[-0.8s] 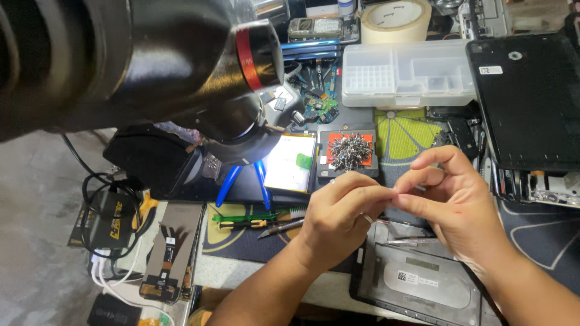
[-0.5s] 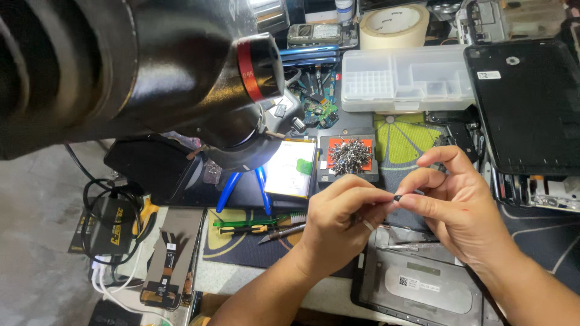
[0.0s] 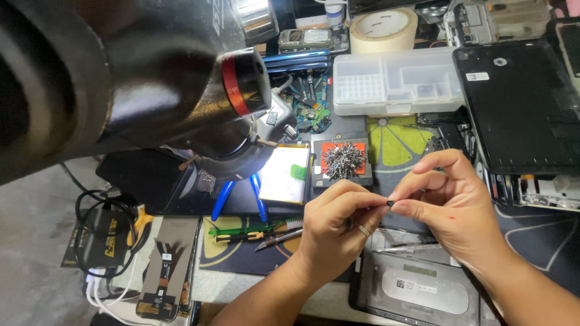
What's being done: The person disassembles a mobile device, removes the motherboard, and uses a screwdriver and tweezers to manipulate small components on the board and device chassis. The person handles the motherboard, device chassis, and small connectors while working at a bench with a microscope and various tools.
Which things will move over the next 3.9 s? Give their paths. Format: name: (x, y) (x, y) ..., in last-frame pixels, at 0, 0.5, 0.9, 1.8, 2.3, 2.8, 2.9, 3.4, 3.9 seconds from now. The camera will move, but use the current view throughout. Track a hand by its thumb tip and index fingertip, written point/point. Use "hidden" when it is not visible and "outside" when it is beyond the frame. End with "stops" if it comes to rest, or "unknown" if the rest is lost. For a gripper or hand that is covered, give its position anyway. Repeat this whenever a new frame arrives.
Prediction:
right hand: (403, 205)/(419, 169) (401, 209)/(420, 175) (401, 210)/(422, 181) (396, 215)/(429, 195) (399, 211)/(429, 181) (407, 200)/(420, 170) stops

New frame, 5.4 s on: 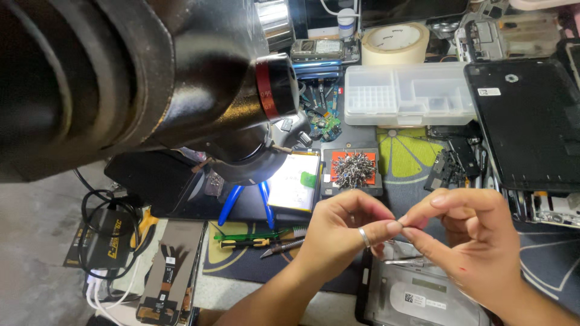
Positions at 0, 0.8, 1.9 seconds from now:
tiny black phone component: (401, 225) (388, 217) (400, 216)
left hand: (393, 226)/(389, 220) (382, 215)/(376, 211) (393, 216)/(389, 211)
right hand: (410, 238)/(441, 198) (402, 227)/(435, 194) (415, 215)/(420, 181)

